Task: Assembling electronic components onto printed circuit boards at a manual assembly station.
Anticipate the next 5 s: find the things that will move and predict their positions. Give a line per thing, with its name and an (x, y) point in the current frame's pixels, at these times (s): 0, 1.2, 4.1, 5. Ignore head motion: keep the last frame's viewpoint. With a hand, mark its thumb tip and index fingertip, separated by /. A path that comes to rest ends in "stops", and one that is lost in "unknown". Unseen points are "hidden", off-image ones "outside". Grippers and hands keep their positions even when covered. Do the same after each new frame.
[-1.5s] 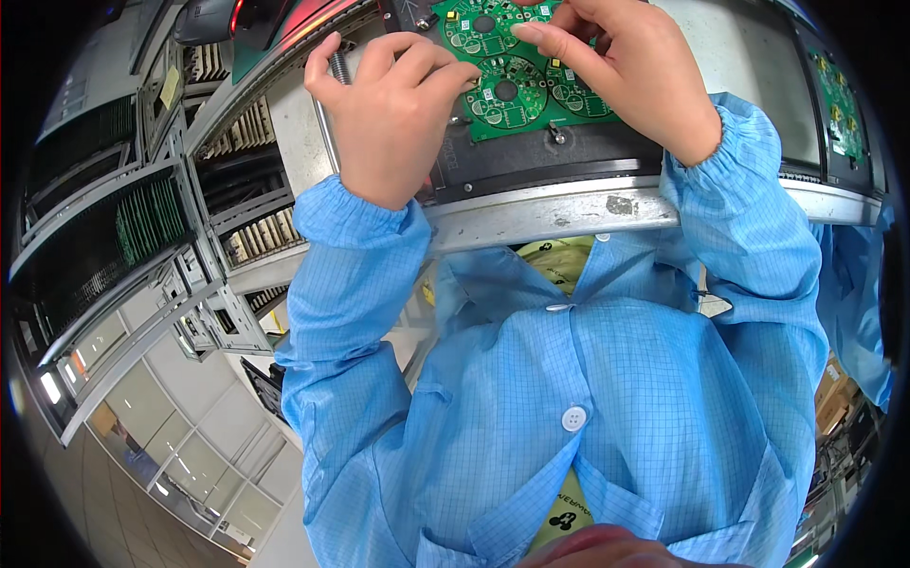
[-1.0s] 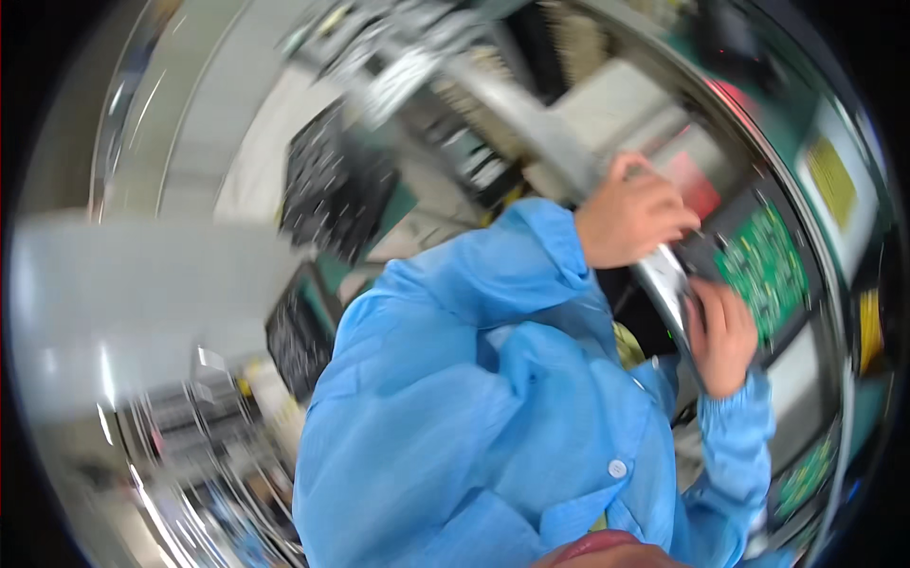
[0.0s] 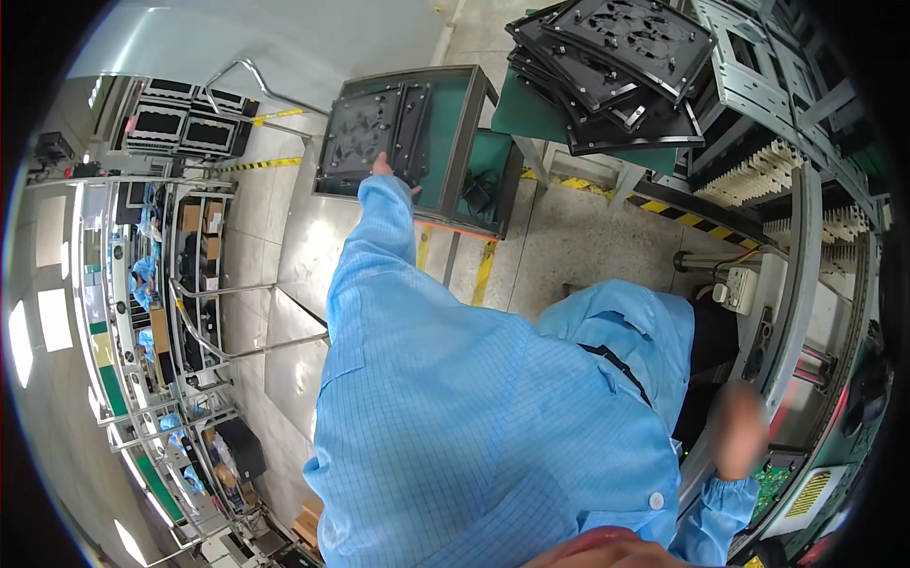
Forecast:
black pallet with green circuit board panel: (768, 490) (768, 490) (768, 490) (741, 494)
stack of empty black pallets: (374, 135) (451, 221) (639, 44) (648, 7)
left hand: (382, 151)/(395, 160) (462, 279)/(479, 271) (692, 66)/(702, 24) (766, 527)/(761, 549)
right hand: (729, 408)/(733, 396) (482, 270)/(514, 232) unknown

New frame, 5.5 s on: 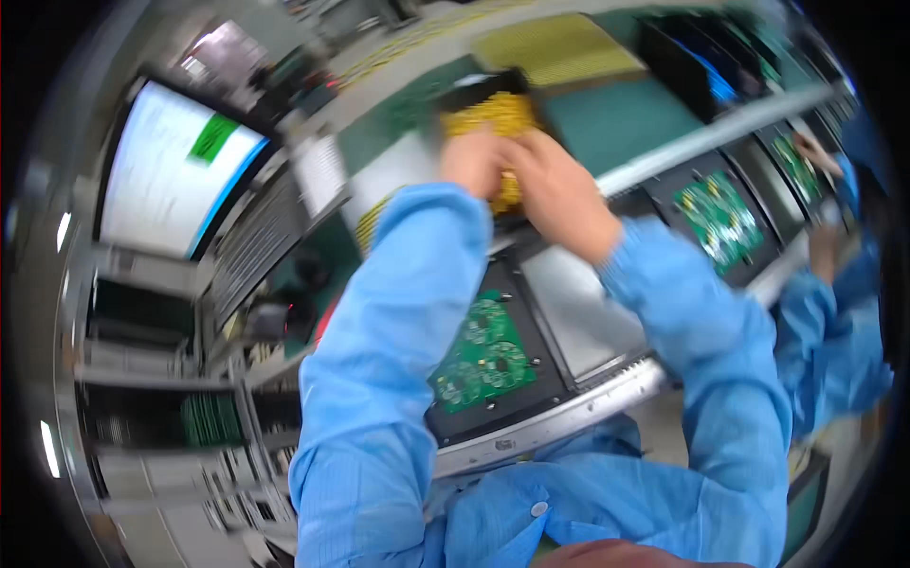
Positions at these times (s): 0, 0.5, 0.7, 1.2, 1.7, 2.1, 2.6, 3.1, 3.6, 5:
handful of yellow capacitors: hidden hidden hidden hidden hidden (447, 131) (452, 305) (438, 330) (452, 324) hidden
handful of yellow capacitors: hidden hidden hidden hidden hidden (494, 145) (538, 259) (537, 278) (550, 265) (483, 282)
left hand: (496, 159)/(494, 153) (445, 161)/(442, 150) (451, 159)/(447, 143) (454, 141)/(457, 134) (452, 128)/(457, 114) (457, 120)/(459, 110) (443, 301)/(456, 289) (453, 331)/(450, 321) (464, 323)/(461, 319) (466, 321)/(467, 316)
right hand: (519, 180)/(503, 148) (443, 146)/(442, 139) (465, 171)/(463, 166) (483, 157)/(483, 155) (483, 148)/(485, 146) (489, 162)/(486, 149) (530, 246)/(512, 246) (524, 267)/(511, 261) (538, 247)/(525, 241) (476, 289)/(472, 281)

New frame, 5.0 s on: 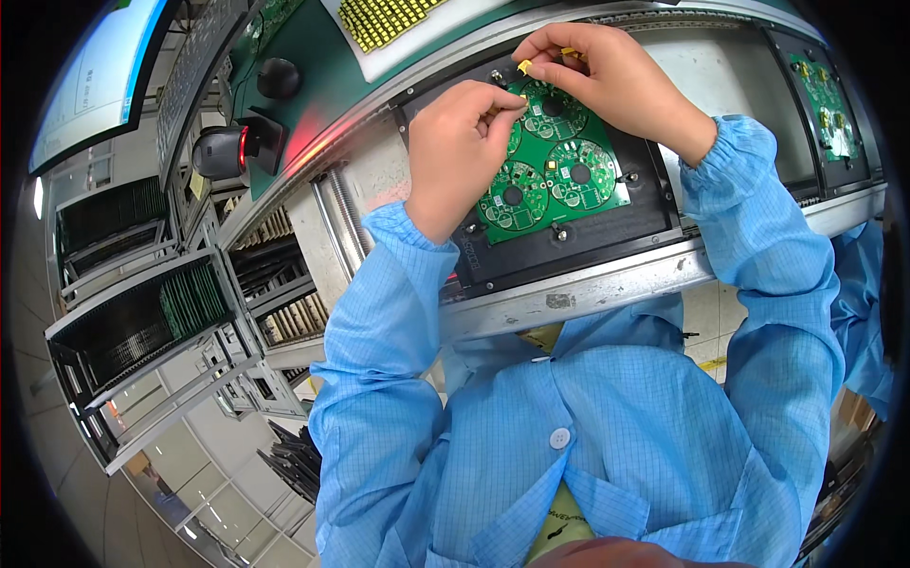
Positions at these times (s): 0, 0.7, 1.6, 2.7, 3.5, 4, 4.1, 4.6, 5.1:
handful of yellow capacitors: hidden (476, 118) (499, 142) (548, 167) (495, 146) (480, 135) (465, 128) (485, 115) (489, 114)
handful of yellow capacitors: (546, 61) (529, 90) (568, 84) hidden (609, 126) hidden hidden hidden (628, 80)
left hand: (515, 113)/(518, 105) (476, 111)/(476, 87) (524, 146)/(520, 120) (544, 175)/(549, 165) (506, 154)/(507, 122) (499, 136)/(499, 118) (487, 126)/(486, 110) (475, 127)/(472, 118) (475, 126)/(486, 123)
right hand: (536, 69)/(527, 58) (539, 89)/(529, 76) (583, 85)/(575, 69) (588, 72)/(580, 67) (592, 151)/(579, 135) (571, 212)/(570, 197) (571, 212)/(570, 197) (579, 129)/(554, 105) (593, 87)/(578, 83)

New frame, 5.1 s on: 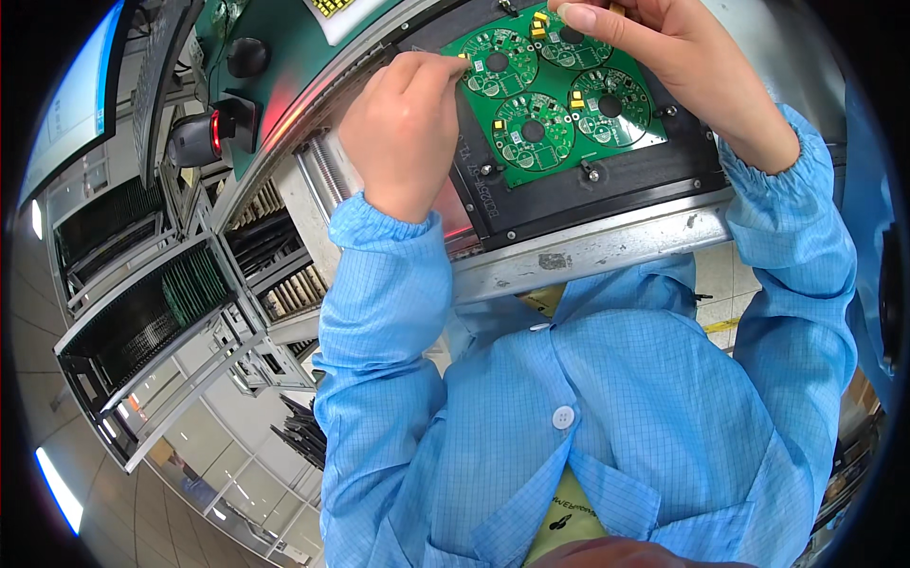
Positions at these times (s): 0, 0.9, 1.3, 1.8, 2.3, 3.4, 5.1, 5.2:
handful of yellow capacitors: (464, 61) (477, 63) (479, 59) (476, 60) (492, 54) (469, 90) (530, 114) (530, 114)
handful of yellow capacitors: (614, 9) (613, 32) (612, 42) (609, 50) (615, 50) (605, 80) (549, 73) (549, 76)
left hand: (449, 75)/(461, 71) (461, 65)/(466, 58) (458, 68)/(470, 56) (476, 68)/(467, 50) (489, 61)/(484, 34) (460, 100)/(455, 68) (497, 115)/(496, 103) (497, 115)/(497, 103)
right hand: (573, 18)/(556, 15) (570, 28)/(555, 20) (605, 60)/(593, 44) (609, 69)/(601, 56) (614, 68)/(610, 57) (625, 83)/(615, 72) (567, 82)/(548, 63) (567, 81)/(548, 63)

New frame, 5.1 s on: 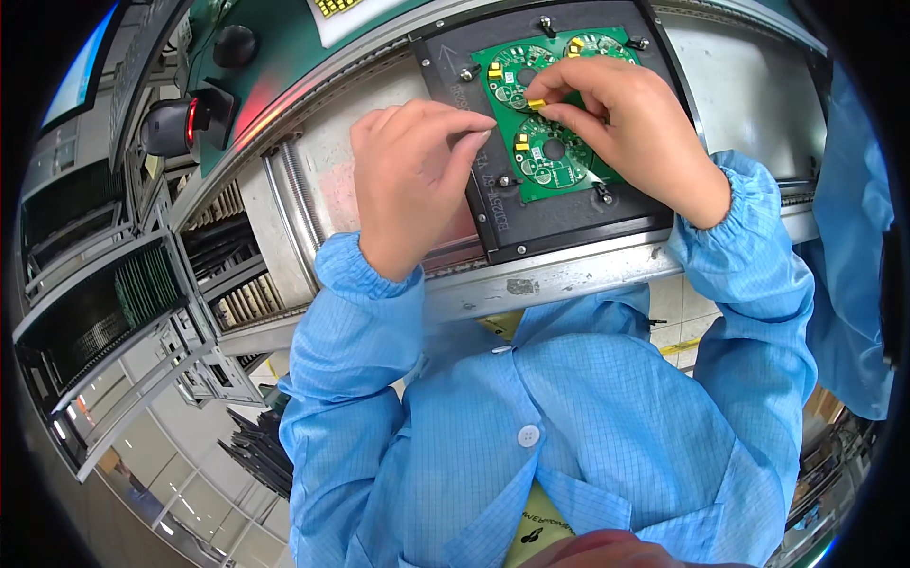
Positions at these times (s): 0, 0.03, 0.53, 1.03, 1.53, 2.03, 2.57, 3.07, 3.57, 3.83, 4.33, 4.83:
handful of yellow capacitors: (537, 104) (537, 106) (535, 125) (538, 125) (543, 124) (528, 29) (543, 34) (532, 47) (531, 49) (532, 50) (539, 49) (545, 52)
left hand: (480, 139)/(482, 127) (481, 139)/(483, 127) (488, 145)/(491, 134) (492, 147)/(496, 139) (492, 150)/(497, 139) (491, 147)/(494, 134) (487, 144)/(490, 131) stops
right hand: (553, 113)/(538, 94) (553, 113)/(538, 93) (550, 126)/(539, 110) (556, 127)/(545, 113) (567, 118)/(551, 99) (535, 35)/(520, 19) (547, 40)/(533, 17) (546, 51)/(533, 30) (543, 51)/(528, 34) (543, 50)/(529, 35) (560, 55)/(540, 29) (565, 34)/(558, 17)

